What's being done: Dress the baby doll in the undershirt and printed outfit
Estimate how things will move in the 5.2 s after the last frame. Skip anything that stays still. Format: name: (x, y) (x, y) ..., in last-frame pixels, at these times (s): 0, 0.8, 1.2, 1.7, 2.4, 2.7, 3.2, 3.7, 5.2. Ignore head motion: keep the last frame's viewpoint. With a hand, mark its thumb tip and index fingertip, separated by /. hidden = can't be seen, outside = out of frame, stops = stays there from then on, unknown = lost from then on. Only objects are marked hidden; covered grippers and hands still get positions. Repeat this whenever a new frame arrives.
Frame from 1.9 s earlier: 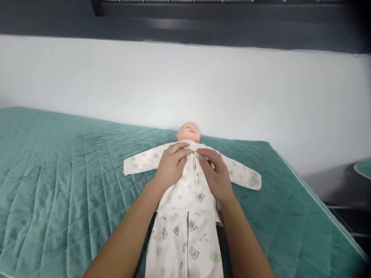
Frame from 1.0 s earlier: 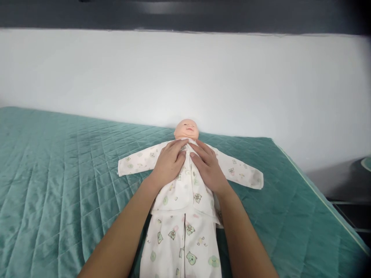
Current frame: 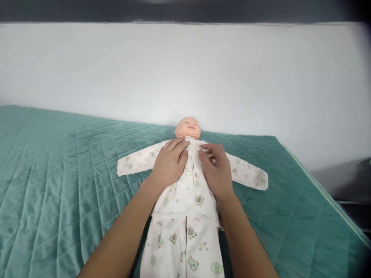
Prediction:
left hand: (185, 151)/(192, 143) (190, 153)/(191, 154) (190, 153)/(190, 156) (188, 152)/(189, 156) (188, 154)/(188, 152) (191, 170)/(187, 171) (192, 176)/(191, 177) (193, 177)/(192, 177) (190, 174)/(189, 179)
right hand: (201, 151)/(200, 149) (197, 156)/(197, 159) (197, 153)/(194, 155) (191, 159)/(192, 156) (191, 166)/(193, 157) (195, 180)/(198, 181) (201, 178)/(206, 186) (194, 168)/(201, 179) (191, 167)/(196, 175)

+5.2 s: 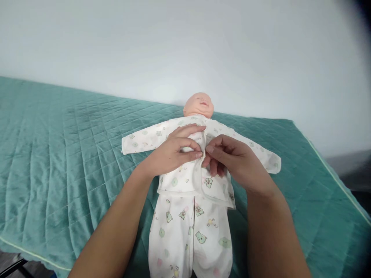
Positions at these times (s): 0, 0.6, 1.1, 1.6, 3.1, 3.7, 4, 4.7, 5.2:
left hand: (203, 154)/(201, 159) (199, 156)/(204, 160) (198, 154)/(200, 158) (198, 152)/(204, 151) (204, 132)/(211, 119) (199, 131)/(205, 120) (162, 142)/(164, 129) (125, 142)/(124, 134) (119, 133)/(125, 127)
right hand: (206, 145)/(210, 155) (202, 152)/(206, 154) (202, 154)/(207, 153) (216, 140)/(216, 141) (212, 127)/(204, 123) (214, 131)/(208, 123) (228, 142)/(230, 131) (259, 169)/(266, 161) (259, 170)/(268, 161)

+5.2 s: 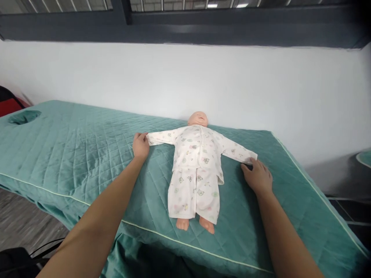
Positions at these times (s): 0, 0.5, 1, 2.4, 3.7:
right hand: (243, 163)/(250, 158) (243, 164)/(250, 158) (242, 172)/(246, 163) (194, 223)/(194, 220) (224, 229)/(220, 228)

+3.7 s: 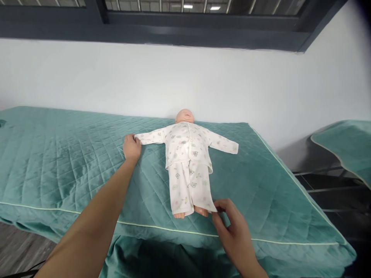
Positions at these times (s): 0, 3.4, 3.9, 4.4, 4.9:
white garment with teal print: hidden hidden (190, 200) (276, 178) (269, 170)
right hand: (216, 210)/(213, 209) (156, 263)/(155, 207) (208, 207)/(191, 187) (264, 178)/(276, 172) (195, 128)/(194, 124)

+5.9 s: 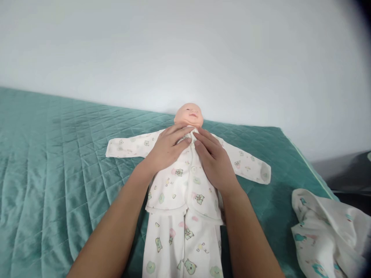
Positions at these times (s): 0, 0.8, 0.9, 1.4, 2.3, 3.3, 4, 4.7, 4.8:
printed button-up baby shirt: (187, 170) (187, 170) (187, 172) (189, 172) (190, 175) (189, 174) (190, 176) (154, 160) (146, 159)
left hand: (189, 138)/(198, 130) (190, 140)/(197, 136) (189, 143)/(193, 143) (194, 147)/(198, 145) (192, 163)/(191, 166) (192, 172)/(191, 175) (192, 170)/(192, 167) (145, 139)/(140, 144) (128, 138)/(128, 137)
right hand: (196, 141)/(190, 131) (203, 145)/(200, 141) (204, 147)/(200, 148) (202, 156)/(195, 149) (196, 171)/(197, 172) (196, 170)/(195, 172) (211, 159)/(212, 163) (225, 151)/(225, 143) (238, 151)/(236, 145)

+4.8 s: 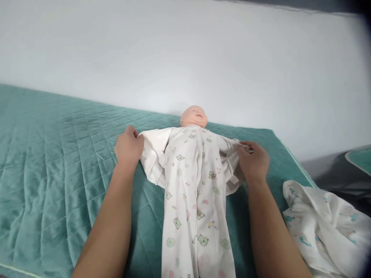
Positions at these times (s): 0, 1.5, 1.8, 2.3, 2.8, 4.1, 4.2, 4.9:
printed button-up baby shirt: (157, 154) (159, 160) (163, 160) (164, 161) (162, 163) (220, 165) stops
baby doll: (194, 117) (195, 116) (204, 116) (201, 119) (197, 117) (190, 117) (189, 117) (184, 114)
left hand: (141, 135)/(141, 135) (147, 134)/(153, 129) (144, 136)/(151, 132) (152, 138)/(150, 126) (149, 143)/(152, 134) (217, 150)/(222, 144) (217, 149)/(221, 144) (220, 143)/(221, 138)
right hand: (238, 148)/(236, 144) (160, 139)/(157, 135) (171, 133)/(167, 132) (165, 138)/(161, 134) (224, 145)/(224, 136) (240, 148)/(234, 146) (241, 149)/(235, 146) (244, 149)/(237, 147)

